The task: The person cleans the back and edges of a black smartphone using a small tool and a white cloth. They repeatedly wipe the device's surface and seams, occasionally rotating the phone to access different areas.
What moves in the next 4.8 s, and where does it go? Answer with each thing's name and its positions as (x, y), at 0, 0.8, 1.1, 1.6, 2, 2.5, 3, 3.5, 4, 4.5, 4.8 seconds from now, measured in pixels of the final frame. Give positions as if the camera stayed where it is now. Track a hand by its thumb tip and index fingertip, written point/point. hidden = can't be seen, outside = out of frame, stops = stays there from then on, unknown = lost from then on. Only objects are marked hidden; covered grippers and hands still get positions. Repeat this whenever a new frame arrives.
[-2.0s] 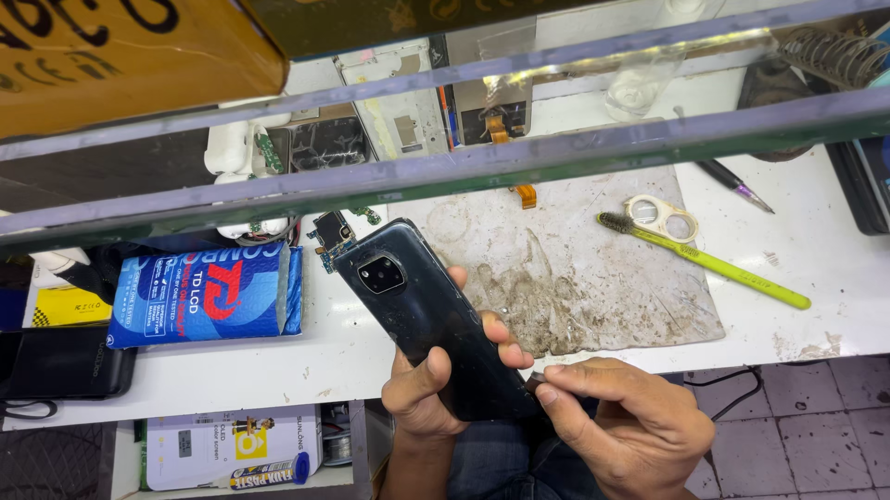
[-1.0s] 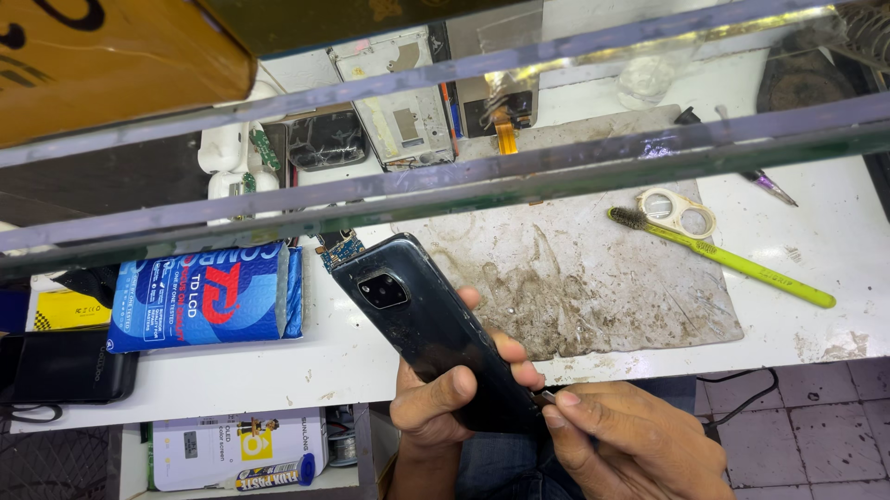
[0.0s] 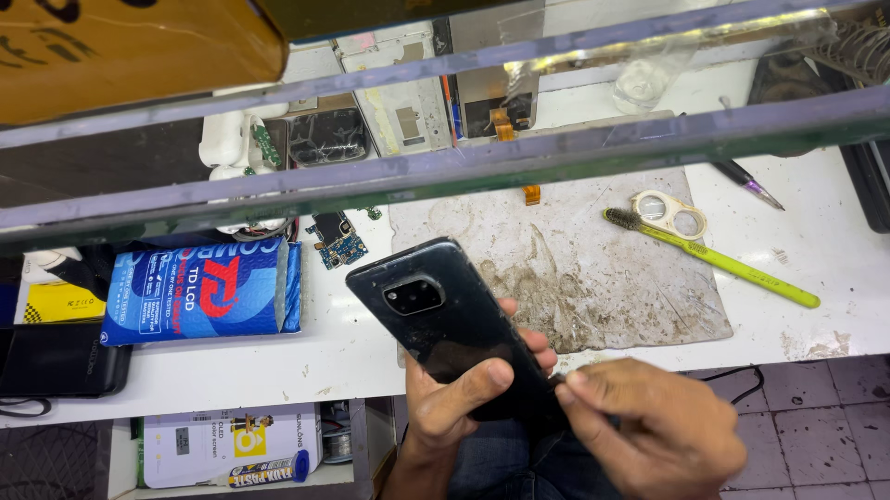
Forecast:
black smartphone: (452, 333) (465, 323) (468, 315) (460, 324) (458, 329) (472, 334) (472, 343) (471, 334) (469, 299) (477, 285) (462, 291)
small metal pry blade: (559, 379) (558, 365) (588, 365) (730, 338) (581, 373) (583, 368) (578, 378) (575, 348) outside (874, 313) (716, 314)
left hand: (502, 363)/(505, 301) (505, 360)/(510, 297) (497, 360)/(507, 292) (464, 345)/(496, 284) (490, 360)/(499, 308) (509, 360)/(511, 312) (522, 364)/(519, 317) (514, 359)/(514, 313) (497, 311)/(502, 267) (478, 303)/(501, 246) (402, 307)/(489, 242)
right hand: (566, 382)/(578, 374) (569, 377)/(572, 365) (605, 383)/(604, 369) (727, 362)/(781, 313) (579, 379)/(613, 352) (586, 375)/(616, 367) (567, 379)/(597, 360) (578, 360)/(601, 348) unknown

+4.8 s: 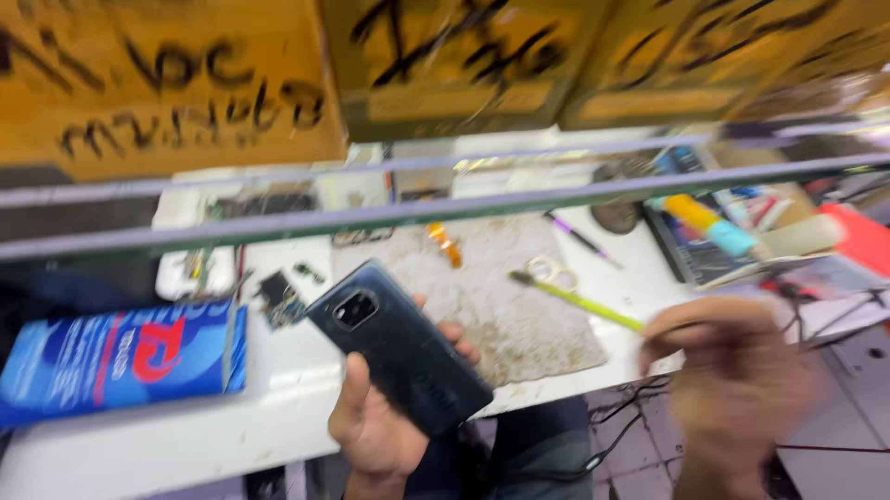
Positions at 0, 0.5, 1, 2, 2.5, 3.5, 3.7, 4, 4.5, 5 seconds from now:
black smartphone: (399, 349) (403, 348) (410, 353) (412, 357) (412, 352) (412, 359) (414, 361) (415, 357) (418, 359) (425, 358)
small metal pry blade: (581, 342) (493, 362) (494, 356) (487, 364) (489, 357) (494, 370) stops
left hand: (349, 366)/(418, 307) (320, 375)/(425, 313) (427, 352)/(447, 330) (445, 359)/(447, 337) (451, 358)/(450, 336) (427, 369)/(448, 351) (430, 371)/(452, 352) (442, 369)/(460, 351) (450, 371)/(457, 352) (451, 371)/(458, 353)
right hand: (696, 325)/(691, 314) (497, 375)/(503, 352) (498, 363)/(507, 343) (491, 376)/(501, 374) (486, 363)/(504, 369) (497, 384)/(507, 372) (496, 379)/(511, 369) (490, 372)/(503, 360) (500, 380)/(524, 383) (497, 376)/(522, 379)

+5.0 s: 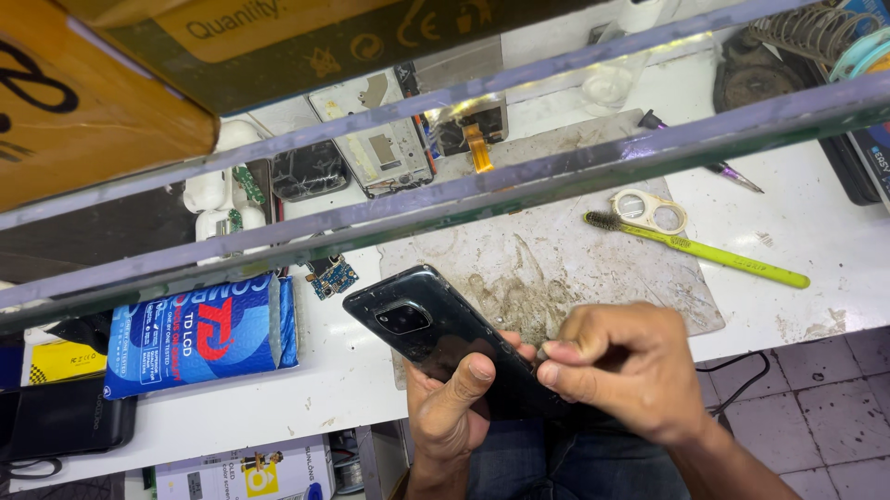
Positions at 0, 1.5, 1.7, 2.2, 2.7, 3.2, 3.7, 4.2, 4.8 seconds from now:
black smartphone: (452, 344) (450, 351) (507, 323) (524, 301) (525, 298) (533, 295) (523, 294) stops
small metal pry blade: (540, 360) hidden hidden (666, 329) (650, 315) (649, 312) (648, 310) (627, 289) (617, 296)
left hand: (481, 362)/(495, 336) (462, 358)/(465, 304) (479, 365)/(364, 284) (616, 344)/(594, 302) (639, 339)/(590, 284) (611, 298)/(574, 271) (629, 300)/(584, 289) (619, 303)/(568, 299) (618, 304)/(567, 302)
right hand: (542, 370)/(575, 377) (534, 398)/(546, 363) (583, 342)/(599, 316) (686, 321)/(704, 302) (659, 307)/(677, 296) (690, 318)/(714, 313) (679, 306)/(689, 316) (636, 276)/(643, 288) (627, 282)/(637, 286)

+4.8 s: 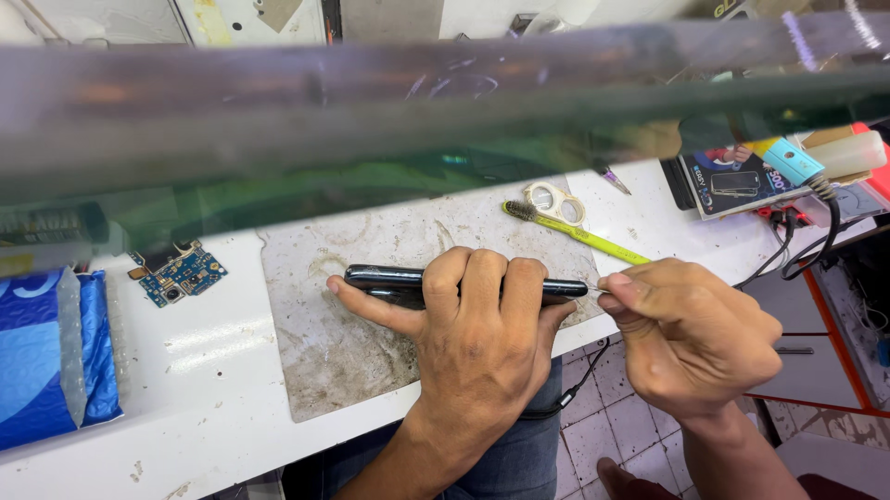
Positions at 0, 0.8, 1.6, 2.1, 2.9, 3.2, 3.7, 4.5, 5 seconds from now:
black smartphone: (467, 285) (463, 282) (438, 278) (441, 290) (444, 292) (448, 293) (444, 296) (447, 295) (427, 310)
small metal pry blade: (595, 289) (574, 286) (551, 290) (537, 293) (535, 269) (539, 273) (537, 298) (538, 265) (526, 287)
left hand: (578, 297)/(528, 295) (570, 298)/(520, 262) (517, 296)/(494, 265) (524, 293)/(488, 286) (529, 304)/(488, 286) (534, 305)/(490, 290) (508, 294)/(485, 300) (534, 312)/(487, 292) (452, 318)/(404, 282)
right hand: (604, 275)/(619, 279) (578, 271)/(585, 269) (572, 273)/(576, 272) (554, 274)/(560, 305) (537, 273)/(560, 272) (539, 280)/(552, 277) (543, 280)/(553, 307) (537, 283)/(551, 278) (509, 294)/(529, 301)

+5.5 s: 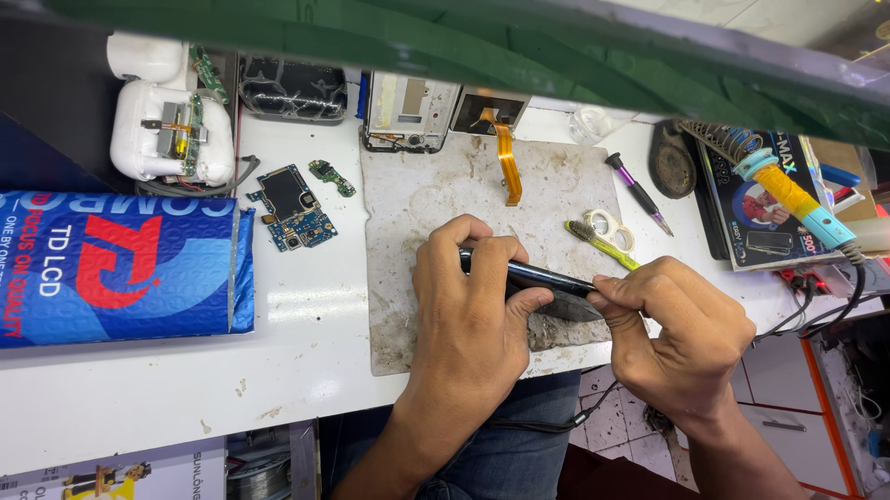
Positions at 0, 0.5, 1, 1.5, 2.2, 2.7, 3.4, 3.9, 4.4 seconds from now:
black smartphone: (531, 282) (522, 283) (530, 293) (565, 304) (567, 306) (647, 330) (710, 353) (655, 346) (582, 320)
small metal pry blade: (594, 290) (587, 293) (576, 278) (570, 238) stops
clear spray bottle: (595, 122) (595, 122) (595, 122) (676, 189) (833, 318) (684, 387) (687, 390) (684, 391) (781, 255)
left hand: (547, 296)/(521, 256) (549, 299)/(515, 259) (552, 299)/(511, 263) (562, 310)/(533, 263) (560, 316)/(536, 264) (627, 349)/(638, 296) (662, 375)/(724, 316) (616, 356)/(635, 298) (558, 334)/(547, 283)
right hand: (595, 280)/(610, 288) (602, 288)/(607, 300) (583, 290)/(606, 289) (615, 210)/(613, 199) (883, 265)/(834, 209) (670, 360)/(712, 310) (682, 341)/(717, 299) (667, 348)/(699, 296) (770, 225)/outside

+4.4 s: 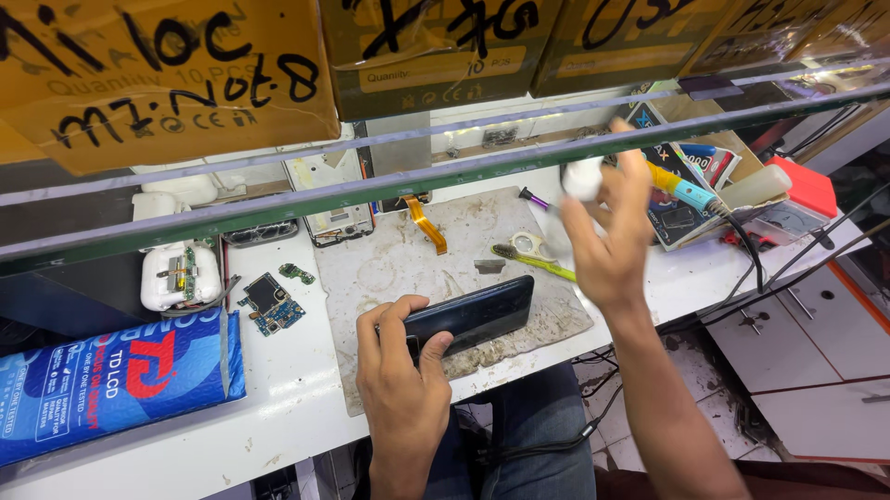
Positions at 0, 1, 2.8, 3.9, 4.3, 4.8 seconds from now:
black smartphone: (459, 318) (460, 308) (483, 306) (443, 301) (440, 300) (434, 298)
small metal pry blade: (489, 265) (489, 265) (489, 265) (501, 287) stops
clear spray bottle: (573, 222) (511, 185) hidden hidden hidden hidden
left hand: (447, 334)/(420, 300) (436, 324)/(422, 306) (474, 337)/(437, 308) (445, 314)/(418, 295) (444, 313)/(418, 294) (471, 315)/(443, 281)
right hand: (567, 204)/(618, 144) (503, 219)/(525, 165) (815, 117)/(842, 93) (493, 276)/(488, 263) stops

